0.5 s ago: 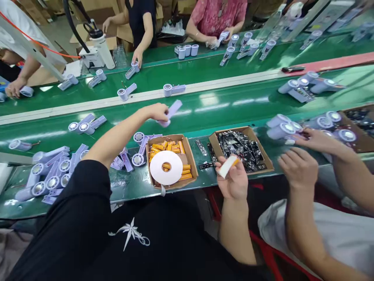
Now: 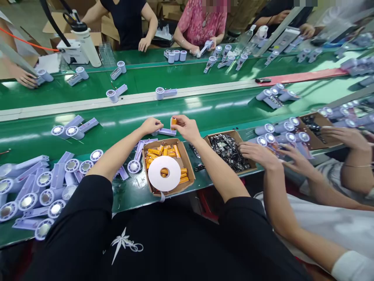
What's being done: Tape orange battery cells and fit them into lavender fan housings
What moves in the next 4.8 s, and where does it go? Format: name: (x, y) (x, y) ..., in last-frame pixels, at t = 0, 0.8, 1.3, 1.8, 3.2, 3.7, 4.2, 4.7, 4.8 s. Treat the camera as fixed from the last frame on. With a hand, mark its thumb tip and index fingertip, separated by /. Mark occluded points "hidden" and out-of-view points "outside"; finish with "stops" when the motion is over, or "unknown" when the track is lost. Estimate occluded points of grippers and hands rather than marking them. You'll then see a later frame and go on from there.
white tape roll: (164, 173) (164, 173) (164, 173) (164, 173) (130, 160) (153, 156) (151, 168) stops
lavender fan housing: (164, 131) (164, 130) (169, 128) (176, 126) (193, 137) stops
orange battery cell: (174, 123) (174, 125) (174, 127) (180, 125) (202, 135) stops
orange battery cell: hidden hidden hidden hidden hidden hidden (175, 163) (176, 154) (177, 155)
left hand: (162, 126)/(162, 130) (167, 123)/(165, 128) (171, 126)/(165, 128) unknown
right hand: (171, 127)/(171, 119) (171, 134)/(167, 131) (177, 124)/(177, 122) (179, 121)/(180, 119) (163, 164)/(160, 155) (156, 166)/(153, 161) (174, 163)/(174, 156) (176, 155)/(178, 149) (176, 158)/(179, 148)

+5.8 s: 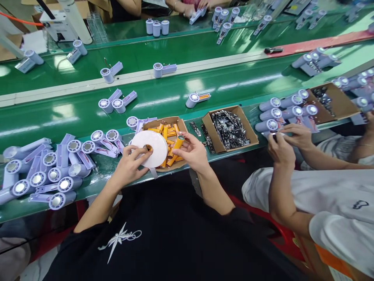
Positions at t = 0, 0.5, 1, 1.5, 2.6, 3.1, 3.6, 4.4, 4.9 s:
white tape roll: (148, 149) (147, 150) (151, 154) (154, 155) (158, 137) stops
lavender fan housing: (123, 102) (123, 102) (123, 102) (123, 102) (123, 102) (123, 102) (157, 92) (156, 102) (156, 104)
orange battery cell: (178, 144) (177, 149) (176, 151) (182, 143) (197, 138) (196, 138) (197, 137) (168, 99) (167, 104)
left hand: (147, 163)/(153, 153) (145, 164)/(152, 154) (145, 166)/(157, 159) (159, 173)/(160, 160) unknown
right hand: (171, 151)/(177, 133) (167, 158)/(169, 139) (168, 156)/(166, 143) (180, 139)/(182, 132) (192, 138)/(192, 130) (191, 138)/(192, 130) (190, 140)/(190, 132) (162, 102)/(164, 96) (161, 114)/(160, 108)

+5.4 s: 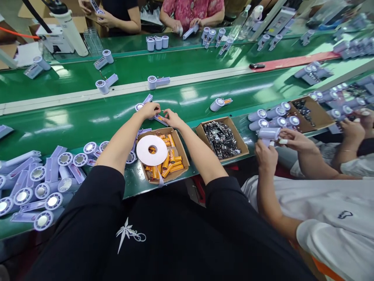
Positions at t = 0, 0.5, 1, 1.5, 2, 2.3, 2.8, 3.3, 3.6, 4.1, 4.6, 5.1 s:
white tape roll: (152, 150) (156, 149) (131, 155) (123, 156) (127, 155) (131, 155) (133, 157) (144, 165) (145, 164) (154, 168) (159, 163) (158, 165)
lavender fan housing: (158, 118) (167, 117) stops
orange battery cell: (162, 119) (174, 121) stops
orange battery cell: hidden hidden hidden hidden (172, 150) (201, 151) (183, 158) (166, 160) (166, 160) (179, 154) (164, 176) (169, 171)
left hand: (159, 113)/(160, 114) (153, 161)/(162, 148) (129, 167)/(131, 159) (127, 169)/(125, 158) (130, 170)/(129, 158) (132, 171)/(133, 158) (130, 173)/(134, 161) (135, 176)/(147, 169) (137, 176)/(151, 169) (160, 186)/(159, 171) (164, 185)/(167, 171) (160, 187)/(164, 182)
right hand: (163, 120)/(164, 114) (187, 136)/(185, 134) (139, 201)/(144, 204) (152, 161)/(150, 152) (173, 148)/(171, 140) (202, 147)/(193, 145) (180, 158)/(181, 154) (164, 161)/(162, 149) (161, 167)/(161, 153) (179, 152)/(181, 144) (162, 182)/(158, 170) (159, 183)/(152, 172)

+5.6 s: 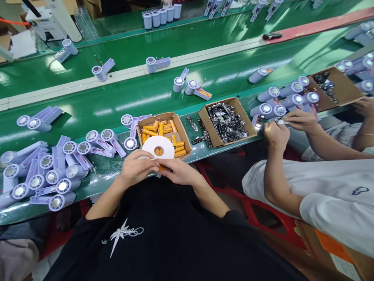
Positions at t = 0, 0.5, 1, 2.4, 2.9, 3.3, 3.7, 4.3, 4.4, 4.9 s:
orange battery cell: (172, 152) (177, 145) (184, 142) (151, 92) hidden hidden hidden (160, 101) stops
lavender fan housing: (134, 119) (136, 119) hidden (147, 108) (151, 109) (155, 109) (158, 110) (159, 103) (158, 104) (155, 103)
lavender fan housing: (180, 81) (180, 81) (180, 81) (180, 81) (180, 81) (180, 81) (180, 81) (199, 62) (200, 73) (163, 71)
left hand: (159, 168)/(160, 166) (146, 122)/(145, 119) unknown
right hand: (158, 173)/(150, 165) (178, 147)/(178, 135) (182, 144)/(182, 133) (155, 106)/(152, 98) (152, 114)/(152, 108) (155, 110)/(154, 110) unknown

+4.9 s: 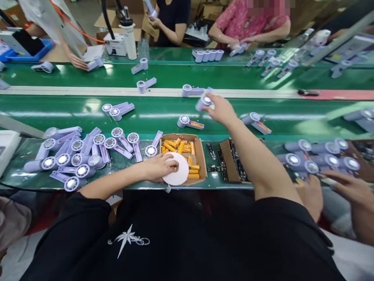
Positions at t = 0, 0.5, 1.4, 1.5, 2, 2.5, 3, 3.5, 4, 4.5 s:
white tape roll: (175, 169) (122, 164) (141, 150) (147, 152) (152, 159) (154, 156) (160, 171) (172, 161) stops
lavender fan housing: (205, 100) (143, 176) (150, 163) stops
orange battery cell: hidden hidden hidden hidden (173, 159) (173, 170) (189, 158) (211, 149) (189, 114) (156, 117)
lavender fan housing: (121, 112) (121, 112) (121, 112) (121, 112) (121, 112) (121, 112) (121, 112) (144, 109) (153, 116) (155, 118)
left hand: (164, 180)/(176, 174) (126, 177)/(125, 165) (140, 163)/(143, 153) (144, 164)/(149, 154) (145, 168)/(154, 162) (145, 165)/(159, 160) (161, 191)/(167, 180) (154, 118)/(152, 113) (154, 121)/(154, 120) (159, 115)/(160, 116)
right hand: (205, 108)/(207, 97) (154, 188)/(143, 183) (168, 150)/(174, 150) (168, 149)/(174, 148) (175, 158)/(175, 146) (171, 170)/(169, 156) (198, 154)/(201, 150) (208, 154)/(226, 142) (188, 128)/(197, 116) (162, 124)/(159, 119)

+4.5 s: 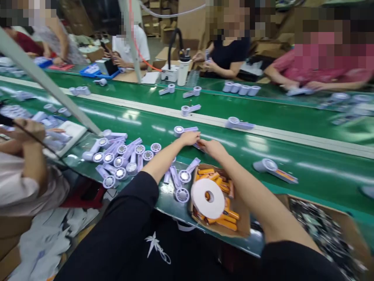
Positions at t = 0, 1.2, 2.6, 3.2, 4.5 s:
white tape roll: (208, 197) (191, 165) (191, 178) (206, 197) (206, 197)
orange battery cell: (200, 144) (254, 167) stops
lavender fan housing: (196, 143) (244, 162) stops
orange battery cell: hidden hidden (231, 197) (273, 202) hidden
lavender fan housing: (185, 130) (185, 130) (185, 130) (209, 133) (197, 143)
left hand: (197, 139)/(197, 139) (179, 177)/(195, 173) (186, 193)/(198, 187) (208, 145)/(212, 137) (203, 142)/(203, 136)
right hand: (199, 149)/(196, 143) (184, 222)/(188, 224) (218, 192)/(214, 187) (269, 200)/(269, 187) (201, 153)/(199, 148)

